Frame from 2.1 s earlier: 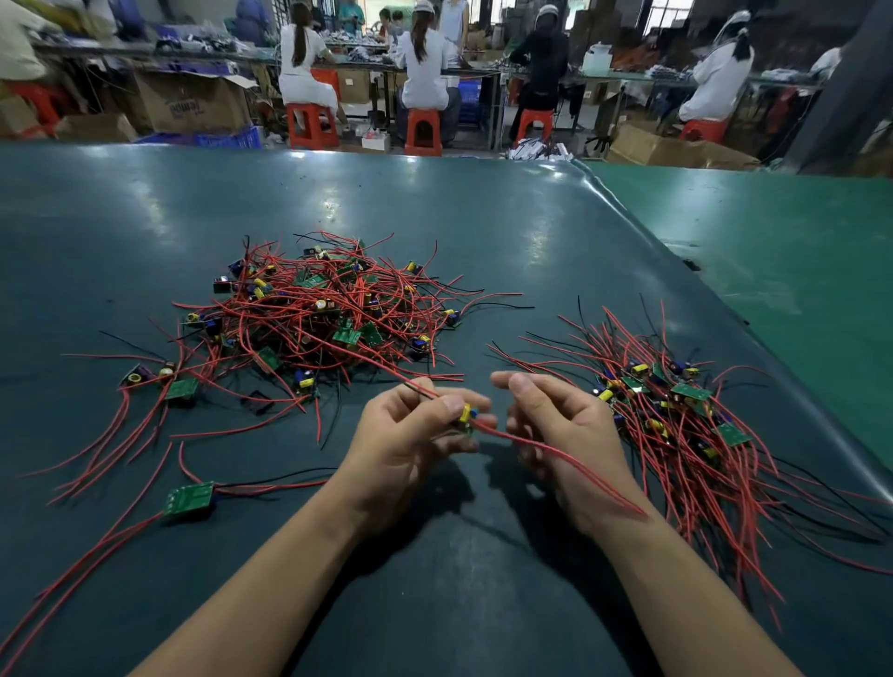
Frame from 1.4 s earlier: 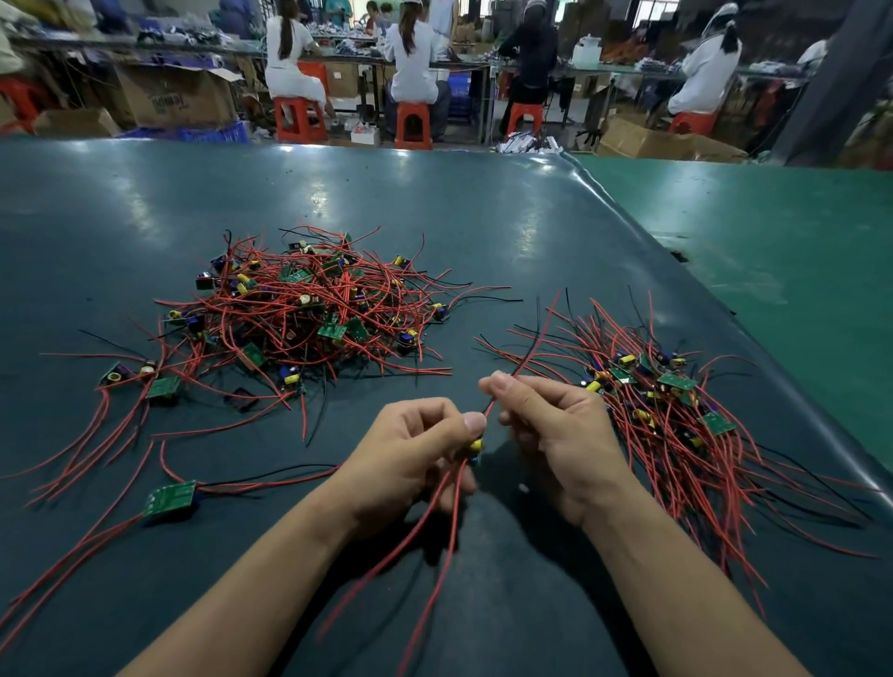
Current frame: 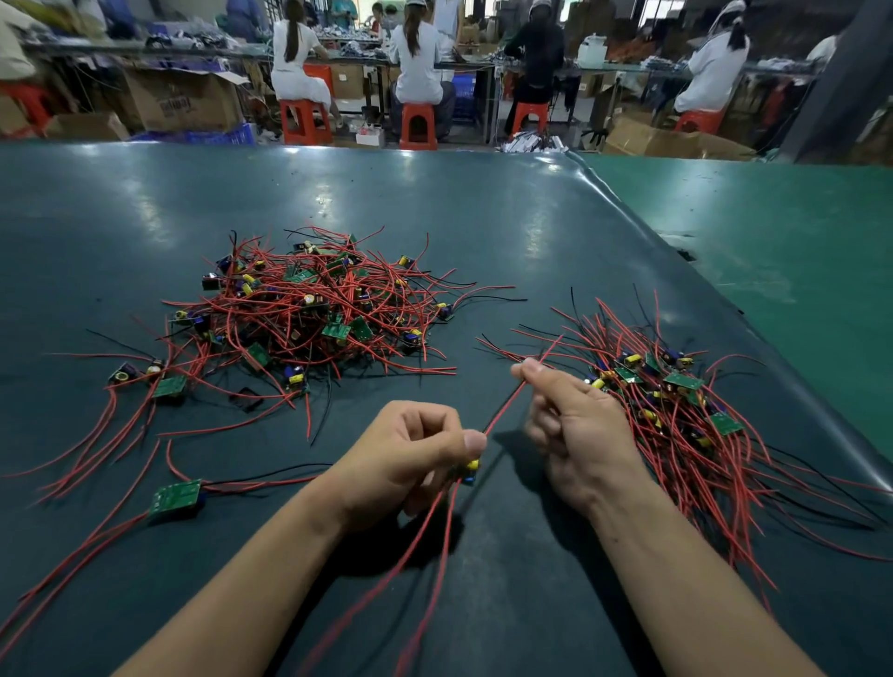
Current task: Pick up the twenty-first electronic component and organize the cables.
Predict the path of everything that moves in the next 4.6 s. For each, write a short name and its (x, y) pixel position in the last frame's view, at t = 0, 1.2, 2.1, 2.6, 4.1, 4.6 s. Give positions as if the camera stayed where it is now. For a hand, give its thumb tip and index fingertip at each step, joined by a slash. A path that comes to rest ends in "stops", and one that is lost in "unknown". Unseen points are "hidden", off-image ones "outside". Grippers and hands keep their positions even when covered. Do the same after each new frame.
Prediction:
small circuit board with red and black wires: (470, 469) (459, 372) (462, 393) (443, 378) hidden hidden
left hand: (486, 441)/(449, 464) (460, 373)/(458, 384) (471, 412)/(464, 383) (450, 395)/(451, 372) (333, 371)/(319, 355) (306, 379)/(307, 350)
right hand: (519, 364)/(513, 373) (505, 367)/(489, 368) (538, 351)/(533, 360) (625, 335)/(628, 341) (555, 345)/(541, 380) (549, 346)/(534, 381)

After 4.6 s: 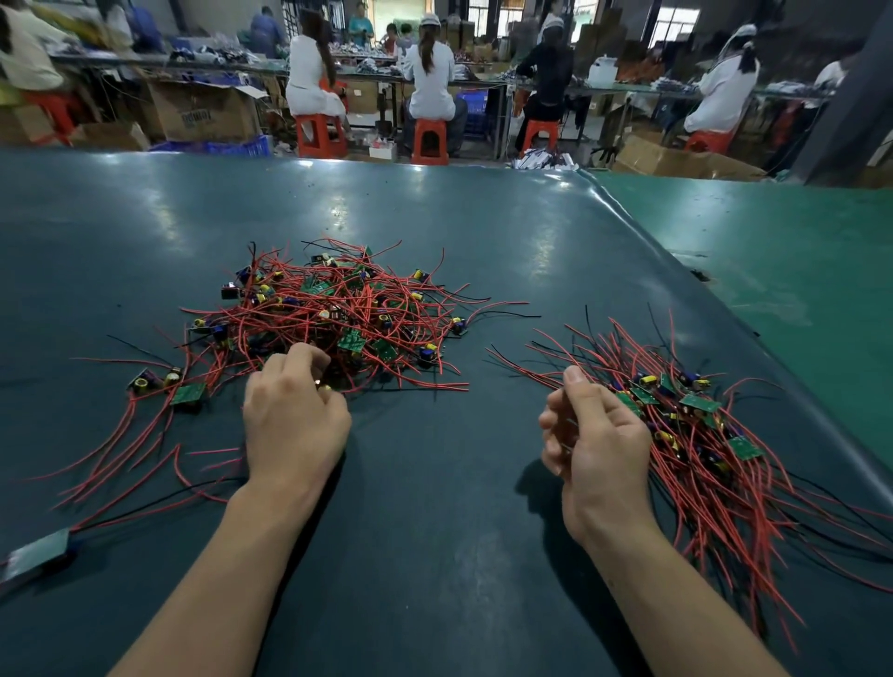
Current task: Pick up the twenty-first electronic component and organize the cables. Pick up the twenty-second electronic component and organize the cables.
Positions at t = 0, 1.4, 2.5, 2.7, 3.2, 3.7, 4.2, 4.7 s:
small circuit board with red and black wires: (320, 381) (427, 376) (480, 398) (480, 398) (471, 397) (472, 395) (514, 389) (534, 388)
left hand: (322, 392)/(324, 363) (434, 387)/(419, 372) (477, 402)/(467, 407) (476, 399)/(461, 410) (457, 392)/(451, 400) (451, 395)/(467, 370) (465, 436)/(501, 371) (515, 457)/(526, 418)
right hand: (567, 366)/(552, 401) (535, 374)/(524, 406) (490, 400)/(494, 397) (524, 381)/(522, 383) (598, 364)/(596, 372) (463, 420)/(471, 370) (514, 396)/(511, 371) (538, 384)/(541, 382)

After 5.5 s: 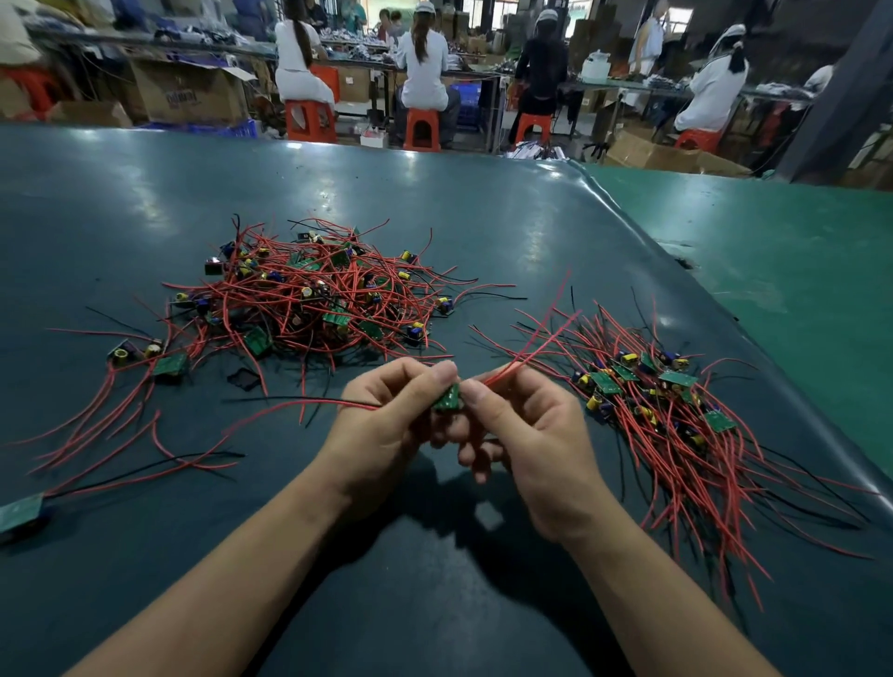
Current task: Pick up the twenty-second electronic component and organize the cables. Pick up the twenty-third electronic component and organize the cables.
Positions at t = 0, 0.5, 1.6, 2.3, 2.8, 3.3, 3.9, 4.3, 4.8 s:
small circuit board with red and black wires: (448, 396) (439, 381) (451, 370) hidden hidden hidden hidden hidden hidden
small circuit board with red and black wires: hidden hidden hidden hidden hidden (387, 307) (462, 380) (471, 377) (447, 370)
left hand: (454, 376)/(455, 398) (460, 391)/(448, 383) (440, 357)/(427, 367) (371, 362)/(351, 320) (350, 354)/(337, 318) (389, 307)/(381, 303) (453, 381)/(456, 363) (468, 375)/(459, 371) (443, 368)/(438, 368)
right hand: (466, 391)/(467, 399) (507, 357)/(522, 377) (443, 388)/(454, 363) (550, 359)/(547, 356) (502, 372)/(495, 363) (471, 364)/(448, 385) (485, 366)/(481, 371) (490, 367)/(483, 369) (567, 329)/(565, 348)

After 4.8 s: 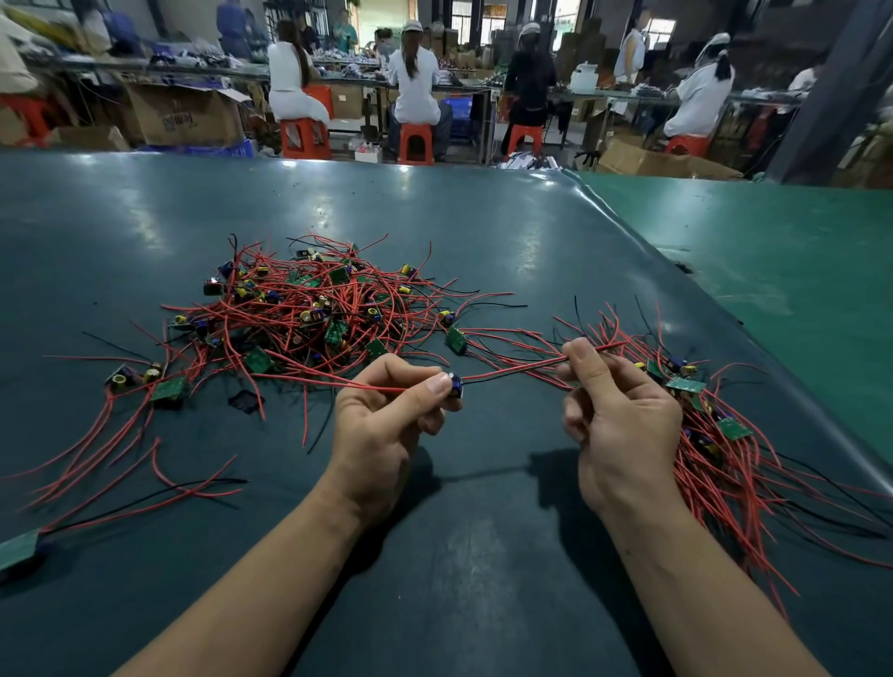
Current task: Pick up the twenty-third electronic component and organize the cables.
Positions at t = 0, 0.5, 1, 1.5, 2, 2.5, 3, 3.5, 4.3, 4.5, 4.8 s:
small circuit board with red and black wires: (452, 387) (410, 365) (456, 390) (398, 344) (418, 380) (473, 453) (482, 476) (467, 427) hidden hidden hidden
left hand: (448, 385)/(443, 385) (411, 364)/(403, 363) (452, 389)/(450, 388) (384, 341)/(404, 333) (416, 357)/(444, 359) (496, 423)/(505, 449) (511, 448)/(516, 476) (488, 388)/(503, 408) (375, 339)/(421, 379) (428, 362)/(449, 402) (433, 359)/(446, 403)
right hand: (572, 341)/(571, 360) (632, 351)/(594, 365) (536, 356)/(519, 371) (551, 362)/(539, 394) (535, 353)/(505, 403) (504, 390)/(489, 402) (561, 359)/(550, 383) (553, 358)/(523, 368) (644, 354)/(607, 355) (661, 367)/(615, 358) (574, 349)/(546, 357)

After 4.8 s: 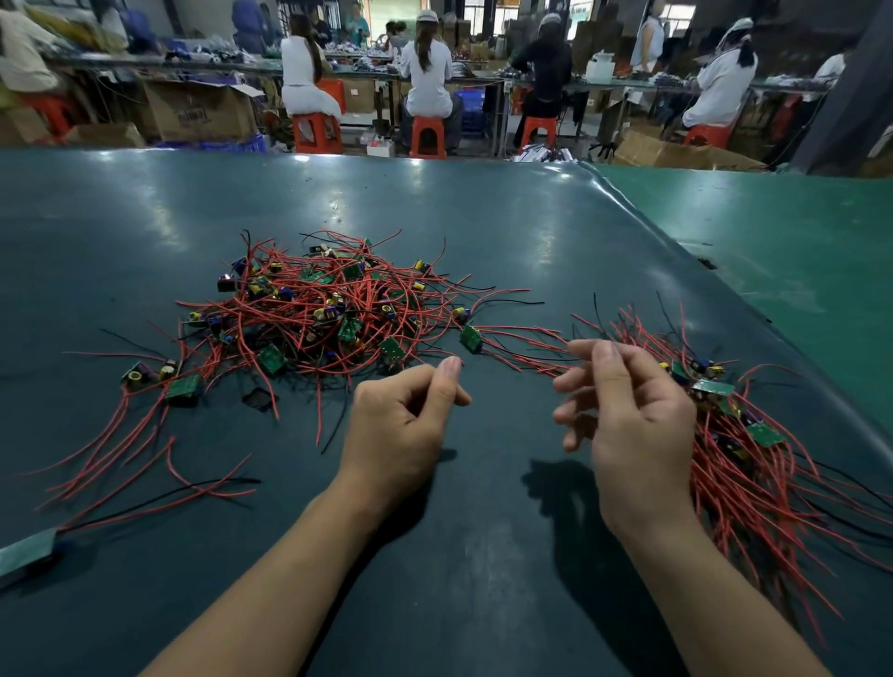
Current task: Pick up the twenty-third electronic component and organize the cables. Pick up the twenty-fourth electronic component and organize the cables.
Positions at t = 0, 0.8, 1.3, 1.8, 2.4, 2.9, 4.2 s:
small circuit board with red and black wires: (472, 338) (486, 233) (485, 407) (466, 377) (459, 390) (478, 425) (468, 443)
left hand: (450, 359)/(463, 404) (450, 358)/(463, 394) (480, 390)/(481, 390) (440, 367)/(427, 365) (451, 366)/(460, 368) (490, 405)/(490, 416) (490, 411)/(495, 426)
right hand: (598, 349)/(569, 357) (486, 238)/(496, 223) (480, 393)/(492, 375) (514, 377)/(530, 372) (474, 401)/(478, 389) (486, 385)/(487, 393) (549, 345)/(509, 375)

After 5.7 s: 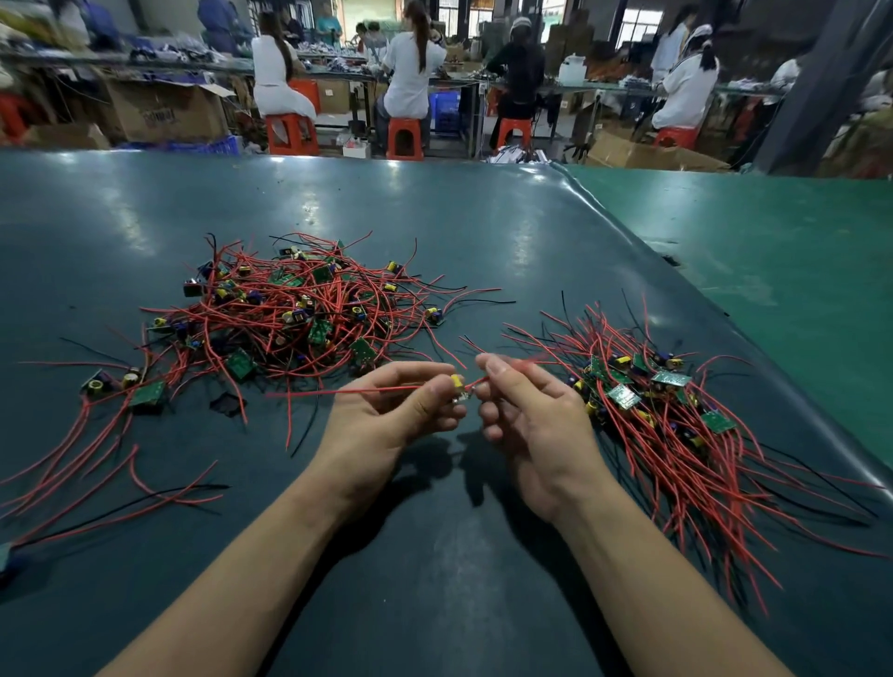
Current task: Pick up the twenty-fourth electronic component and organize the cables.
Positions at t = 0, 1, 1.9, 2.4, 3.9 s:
small circuit board with red and black wires: (455, 388) (433, 377) (422, 377) (418, 374) (388, 354)
left hand: (449, 391)/(453, 377) (452, 386)/(437, 402) (440, 384)/(413, 405) (439, 378)/(417, 405) (401, 354)/(388, 378)
right hand: (479, 367)/(471, 365) (452, 378)/(459, 392) (525, 356)/(540, 366) (535, 347)/(535, 320) (571, 340)/(563, 348)

